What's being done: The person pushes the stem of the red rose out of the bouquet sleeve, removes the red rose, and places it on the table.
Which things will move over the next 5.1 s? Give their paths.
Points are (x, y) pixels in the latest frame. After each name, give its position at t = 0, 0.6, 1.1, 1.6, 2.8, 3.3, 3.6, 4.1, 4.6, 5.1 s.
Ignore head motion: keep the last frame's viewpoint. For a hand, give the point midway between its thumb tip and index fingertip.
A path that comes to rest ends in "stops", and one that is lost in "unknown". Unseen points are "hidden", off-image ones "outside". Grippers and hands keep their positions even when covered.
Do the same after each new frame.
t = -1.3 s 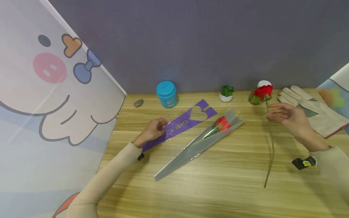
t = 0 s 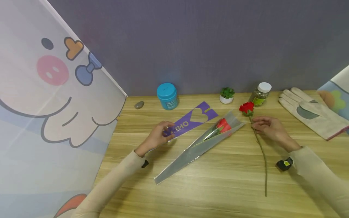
clear and gray bouquet sleeve: (201, 145) (201, 145) (201, 145) (202, 145) (204, 145) (206, 143) (207, 143) (210, 140) stops
large red rose with leafy stem: (212, 134) (212, 134) (212, 134) (212, 134) (214, 131) (216, 129) (217, 126) stops
left hand: (174, 133) (188, 141) (193, 145) (192, 146) (196, 148) (200, 145) (203, 144) (206, 143) stops
right hand: (256, 124) (260, 124) (239, 140) (225, 145) (218, 146) (215, 146) (215, 145) (214, 142) stops

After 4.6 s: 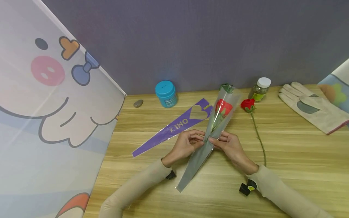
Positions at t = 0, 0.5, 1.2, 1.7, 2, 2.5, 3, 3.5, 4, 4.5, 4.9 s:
clear and gray bouquet sleeve: (209, 138) (210, 139) (210, 138) (210, 136) (211, 137) (215, 133) (218, 127) (230, 117) stops
large red rose with leafy stem: (217, 122) (218, 122) (219, 121) (216, 120) (216, 119) (220, 119) (224, 114) (237, 103) (239, 100) stops
left hand: (206, 141) (207, 142) (207, 139) (207, 138) (206, 138) (204, 137) (205, 140) (207, 155) (207, 155) (209, 153) (209, 151)
right hand: (212, 139) (213, 138) (215, 136) (213, 136) (213, 135) (215, 135) (219, 130) (230, 117) (233, 112) stops

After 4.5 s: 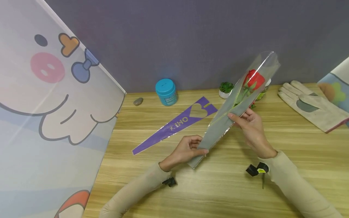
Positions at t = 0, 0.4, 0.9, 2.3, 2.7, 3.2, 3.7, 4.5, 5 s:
clear and gray bouquet sleeve: (232, 113) (232, 113) (230, 114) (224, 114) (224, 113) (225, 112) (225, 111) (223, 112) (223, 114)
large red rose with leafy stem: (240, 98) (241, 99) (239, 99) (232, 98) (232, 96) (232, 95) (230, 94) (229, 94) (229, 97)
left hand: (209, 151) (209, 149) (210, 149) (211, 146) (211, 144) (213, 143) stops
right hand: (234, 111) (234, 112) (231, 114) (223, 117) (223, 117) (224, 117) (221, 118) (219, 122) (220, 122)

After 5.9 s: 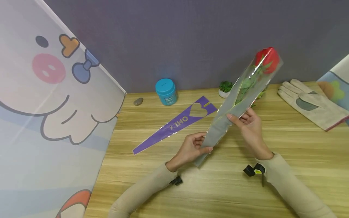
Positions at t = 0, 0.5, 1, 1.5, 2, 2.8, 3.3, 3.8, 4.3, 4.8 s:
clear and gray bouquet sleeve: (234, 107) (234, 106) (225, 109) (222, 113) (222, 114) (223, 114) (220, 115) (218, 116) (217, 117) (216, 118)
large red rose with leafy stem: (246, 86) (244, 86) (235, 88) (230, 92) (230, 94) (231, 93) (229, 93) stops
left hand: (213, 144) (212, 141) (213, 136) (213, 136) (213, 139) (213, 138) (213, 138) stops
right hand: (234, 111) (231, 112) (224, 115) (220, 118) (225, 113) (223, 115) (221, 116) (218, 120) (217, 123) (217, 125)

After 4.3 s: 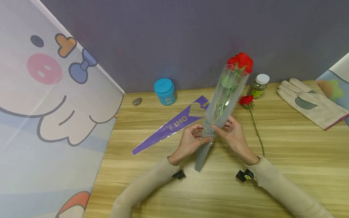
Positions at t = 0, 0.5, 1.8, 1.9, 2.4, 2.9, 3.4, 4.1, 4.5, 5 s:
large red rose with leafy stem: (227, 93) (228, 94) (238, 87) (237, 87) (232, 88) (231, 90) (229, 94) (230, 94) stops

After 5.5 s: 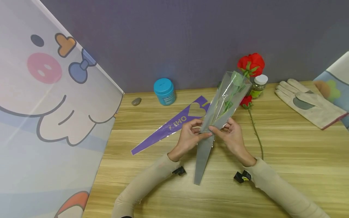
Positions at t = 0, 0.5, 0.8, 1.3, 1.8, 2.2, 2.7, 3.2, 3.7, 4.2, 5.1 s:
clear and gray bouquet sleeve: (212, 123) (212, 124) (212, 124) (210, 126) (208, 126) (207, 126) (205, 126) (205, 125) (207, 128) (208, 132) (208, 131)
large red rose with leafy stem: (232, 97) (235, 97) (237, 94) (233, 95) (230, 96) (228, 97) (228, 96) (227, 99) (233, 103) (235, 107) (236, 104)
left hand: (211, 131) (211, 134) (210, 136) (210, 135) (210, 133) (209, 132) (207, 132) (205, 133) (208, 136) (209, 139) (208, 139)
right hand: (215, 125) (216, 126) (216, 126) (214, 127) (212, 127) (212, 126) (226, 120) (250, 97) (253, 88) (249, 89) (253, 86)

